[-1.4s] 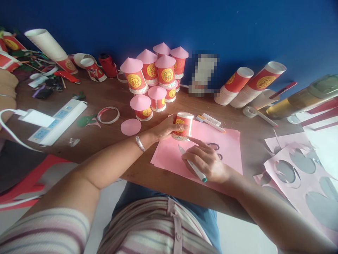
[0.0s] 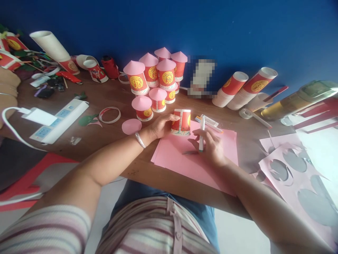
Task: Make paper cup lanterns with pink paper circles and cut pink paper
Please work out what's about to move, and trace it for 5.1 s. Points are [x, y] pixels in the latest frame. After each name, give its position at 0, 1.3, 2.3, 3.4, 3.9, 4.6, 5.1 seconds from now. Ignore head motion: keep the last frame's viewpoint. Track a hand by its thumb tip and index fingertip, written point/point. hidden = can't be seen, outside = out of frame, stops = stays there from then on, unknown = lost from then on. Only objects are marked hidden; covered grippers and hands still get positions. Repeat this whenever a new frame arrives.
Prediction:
white craft knife with teal end: [202, 134] [200, 133] [207, 135] [218, 135] [209, 135] [202, 133] [203, 132]
left hand: [179, 118]/[187, 116] [188, 122]/[189, 121] [185, 128]/[187, 122] [185, 131]/[185, 125] [181, 126]/[190, 118] stops
right hand: [191, 138]/[193, 134] [191, 135]/[192, 132] [199, 133]/[198, 127] [209, 128]/[208, 131] [203, 130]/[199, 128] [197, 131]/[195, 128] [197, 130]/[195, 129]

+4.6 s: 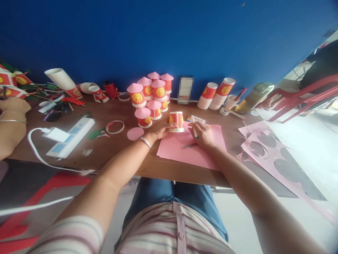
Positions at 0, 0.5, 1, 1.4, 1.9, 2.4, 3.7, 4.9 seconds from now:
white craft knife with teal end: [194, 129] [195, 129] [194, 129] [198, 128] [194, 128] [195, 127] [204, 127] [193, 135]
left hand: [178, 125]/[182, 118] [179, 125]/[182, 119] [179, 125]/[182, 119] [181, 126]/[182, 122] [187, 129]/[186, 125] [184, 129]/[188, 122] [182, 123]/[185, 121] [185, 130]/[186, 125]
right hand: [190, 128]/[188, 127] [190, 128]/[188, 128] [191, 128]/[189, 128] [191, 129]/[191, 126] [185, 134]/[187, 123] [188, 132]/[187, 125] [198, 124]/[194, 123] [189, 132]/[185, 130]

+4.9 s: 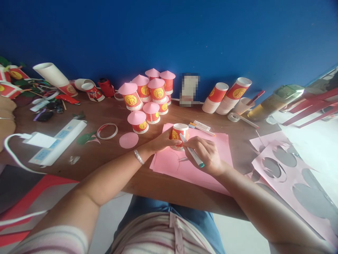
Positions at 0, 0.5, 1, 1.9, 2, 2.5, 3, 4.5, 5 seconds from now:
white craft knife with teal end: [193, 153] [200, 151] [201, 149] [190, 160] [190, 159] [189, 155] [189, 157] [195, 160] [189, 158]
right hand: [188, 148]/[183, 146] [194, 144]/[190, 145] [194, 143]/[192, 146] [187, 152]/[182, 154] [187, 152]/[181, 152] [187, 150]/[181, 149] [187, 152]/[181, 153] [189, 152]/[186, 153] [186, 153]/[181, 152]

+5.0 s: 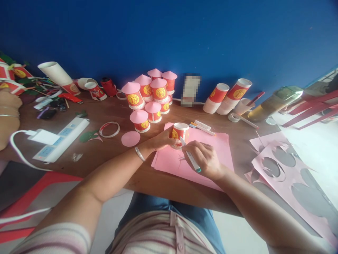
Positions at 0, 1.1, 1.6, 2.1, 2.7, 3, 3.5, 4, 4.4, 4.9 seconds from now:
white craft knife with teal end: [191, 156] [197, 152] [199, 154] [196, 154] [196, 156] [196, 157] [197, 154] [196, 156] [195, 157] [203, 136]
right hand: [188, 151]/[183, 150] [195, 146]/[189, 147] [195, 147]/[190, 148] [192, 149]/[187, 148] [190, 150]/[187, 151] [190, 150]/[188, 152] [193, 148]/[188, 148] [190, 150]/[187, 151] [191, 150]/[187, 152] [196, 136]/[193, 133]

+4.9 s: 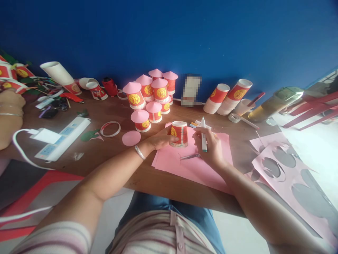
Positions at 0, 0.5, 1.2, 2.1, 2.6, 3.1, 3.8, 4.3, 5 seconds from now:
red paper cup with gold emblem: [178, 134] [179, 130] [187, 130] [180, 132] [181, 134] [183, 133] [181, 134] stops
white craft knife with teal end: [204, 135] [198, 137] [189, 143] [184, 145] [202, 150] [189, 152] [194, 151] [198, 149] [196, 151]
left hand: [181, 139]/[185, 131] [177, 132]/[182, 124] [185, 134]/[188, 130] [185, 141]/[186, 137] [187, 143]/[187, 136] [190, 146]/[185, 134] [188, 142]/[186, 135] [186, 142]/[186, 136] [184, 141]/[185, 136]
right hand: [196, 136]/[194, 132] [190, 141]/[189, 134] [188, 145]/[182, 148] [184, 148]/[180, 149] [196, 144]/[193, 142] [187, 148]/[183, 148] [191, 146]/[187, 145] [194, 144]/[190, 144] [192, 146]/[189, 148]

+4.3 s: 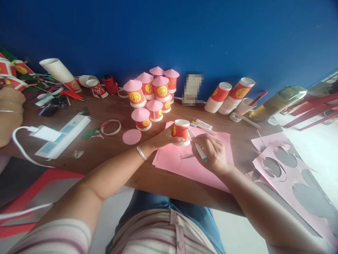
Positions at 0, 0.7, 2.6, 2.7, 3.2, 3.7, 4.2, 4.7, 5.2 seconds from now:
white craft knife with teal end: [199, 147] [198, 150] [190, 153] [191, 153] [193, 151] [195, 150] [195, 150] [192, 154] [188, 153]
right hand: [196, 143]/[191, 142] [194, 145]/[191, 147] [187, 148]/[184, 149] [187, 148]/[185, 149] [190, 146]/[188, 147] [193, 145]/[189, 146] [193, 145]/[189, 145] [189, 149]/[186, 149] [186, 150]/[182, 150]

